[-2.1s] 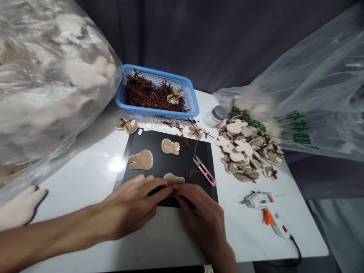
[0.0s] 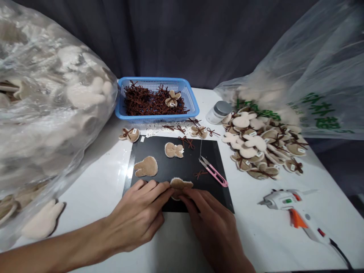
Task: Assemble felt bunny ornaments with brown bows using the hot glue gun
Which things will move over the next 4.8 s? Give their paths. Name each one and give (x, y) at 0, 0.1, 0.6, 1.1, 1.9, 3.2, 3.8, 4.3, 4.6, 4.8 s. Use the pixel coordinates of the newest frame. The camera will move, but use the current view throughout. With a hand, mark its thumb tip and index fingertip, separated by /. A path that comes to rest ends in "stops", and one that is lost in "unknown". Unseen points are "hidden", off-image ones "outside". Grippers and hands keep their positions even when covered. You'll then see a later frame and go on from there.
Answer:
left hand: (157, 206)/(178, 192) (156, 205)/(177, 192) (165, 201)/(177, 190) (177, 199)/(186, 189) (175, 193)/(186, 191) (181, 191)/(186, 185) (178, 191)/(183, 192) (178, 187)/(182, 185) (172, 191)/(186, 191) (169, 193)/(186, 194)
right hand: (187, 198)/(180, 193) (187, 197)/(181, 194) (194, 195)/(184, 190) (191, 192)/(179, 191) (189, 193)/(178, 193) (191, 189)/(190, 185) (188, 189)/(190, 191) (188, 187)/(191, 192) (188, 187)/(191, 195) (187, 188)/(188, 196)

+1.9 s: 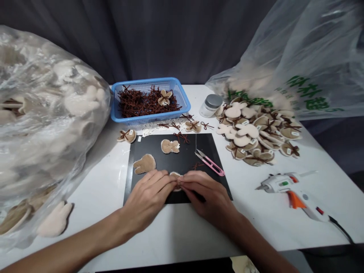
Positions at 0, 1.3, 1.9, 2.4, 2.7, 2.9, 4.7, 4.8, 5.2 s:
thin white thread: (196, 143) (196, 143) (196, 143) (196, 143) (196, 143) (196, 143) hidden hidden (196, 165)
right hand: (185, 186)/(174, 186) (188, 181)/(186, 178) (185, 182)/(186, 184) (185, 180)/(187, 184) (185, 180)/(188, 187) (184, 181)/(185, 188) (237, 149)/(231, 158) (224, 169)/(219, 181) (193, 201)/(192, 215)

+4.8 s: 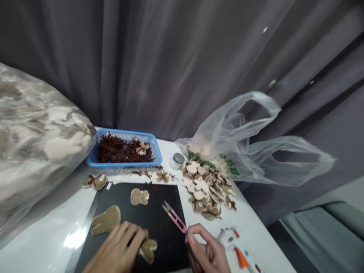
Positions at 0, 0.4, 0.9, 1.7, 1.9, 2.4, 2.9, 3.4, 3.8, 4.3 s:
tan felt bunny piece with cream backing: (147, 249) (155, 240) (163, 244) (166, 250) (166, 248) (153, 250) (155, 236) (152, 238) (152, 242) (146, 243)
thin white thread: hidden (170, 224) (170, 217) (174, 205) (174, 205) (170, 209) stops
left hand: (128, 249)/(149, 238) (143, 238)/(145, 243) (150, 243)/(150, 246) (159, 250)/(157, 250) (165, 249)/(160, 239) (146, 256)/(150, 266) (144, 259)/(157, 247) (143, 254)/(151, 253) (146, 252)/(153, 248) (143, 253)/(151, 249)
right hand: (192, 230)/(189, 245) outside outside (174, 234)/(169, 246) (176, 236)/(171, 247) (178, 266)/outside (161, 256)/(150, 240) (158, 252)/(147, 237) (162, 250)/(155, 244) (155, 248)/(144, 253)

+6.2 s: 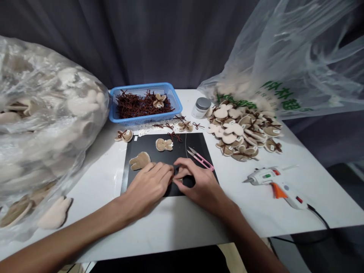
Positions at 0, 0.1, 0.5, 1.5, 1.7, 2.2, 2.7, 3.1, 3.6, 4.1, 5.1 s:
tan felt bunny piece with cream backing: (175, 174) (175, 176) (179, 171) (196, 168) (199, 168) (194, 169) (195, 169) (199, 164) (202, 164) (201, 168) (191, 159)
thin white thread: (186, 146) (186, 146) (188, 150) (194, 154) (195, 152) (192, 152) (190, 139) (194, 143) (195, 143) (196, 143) (187, 145)
left hand: (167, 179)/(169, 180) (169, 179)/(172, 179) (176, 172)/(177, 172) (191, 168)/(193, 169) (193, 167)/(194, 171) (188, 173)/(190, 176) (190, 167)/(189, 175) (191, 162)/(194, 165) (196, 161)/(199, 164) (199, 165)/(199, 169) (187, 158)/(188, 164)
right hand: (179, 178)/(171, 167) (180, 178)/(174, 166) (196, 171)/(193, 168) (198, 182)/(192, 188) (200, 183)/(191, 183) (201, 180)/(189, 188) (197, 149)/(189, 158) (208, 150)/(200, 154) (206, 159)/(194, 162) (204, 147)/(197, 153) (201, 158)/(194, 169)

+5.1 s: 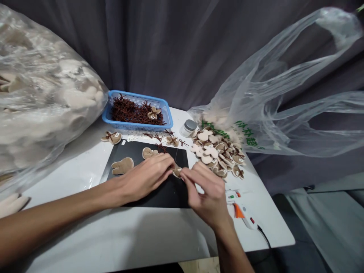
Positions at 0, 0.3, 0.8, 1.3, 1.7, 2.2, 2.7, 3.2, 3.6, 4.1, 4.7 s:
tan felt bunny piece with cream backing: (177, 172) (177, 167) (177, 163) (179, 169) (174, 163) (174, 168) (174, 172) (173, 169) (174, 164) stops
left hand: (174, 170)/(173, 176) (175, 166)/(175, 172) (175, 160)/(175, 163) (174, 165)/(174, 173) (172, 158)/(173, 163) (171, 165)/(171, 169) (170, 166)/(171, 173) (173, 165)/(173, 169) (177, 162)/(175, 164) stops
right hand: (187, 172)/(179, 181) (183, 150)/(179, 158) (177, 172)/(172, 182) (184, 159)/(181, 168) (178, 165)/(174, 177) (175, 173)/(175, 189) (177, 165)/(175, 174) (173, 160)/(173, 170) (176, 164)/(172, 173) (179, 174)/(174, 185) (175, 168)/(176, 173)

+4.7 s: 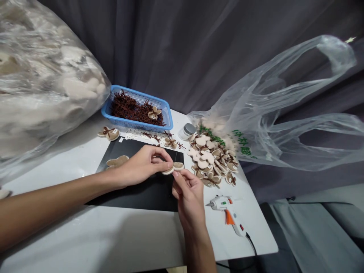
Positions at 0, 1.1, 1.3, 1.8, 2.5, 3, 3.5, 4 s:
tan felt bunny piece with cream backing: (173, 168) (176, 171) (175, 169) (175, 173) (176, 176) (175, 178) (176, 175) (178, 174)
left hand: (177, 166)/(172, 168) (184, 175)/(176, 173) (186, 174)/(175, 169) (184, 175)/(174, 170) (179, 181)/(176, 176) (178, 178)/(178, 178) (183, 171)/(174, 173) (185, 170)/(178, 167)
right hand: (173, 170)/(172, 175) (179, 173)/(178, 170) (178, 173)/(178, 170) (181, 172)/(180, 173) (182, 169)/(181, 170) (182, 169)/(181, 171) (183, 168)/(183, 170) (187, 167)/(182, 171)

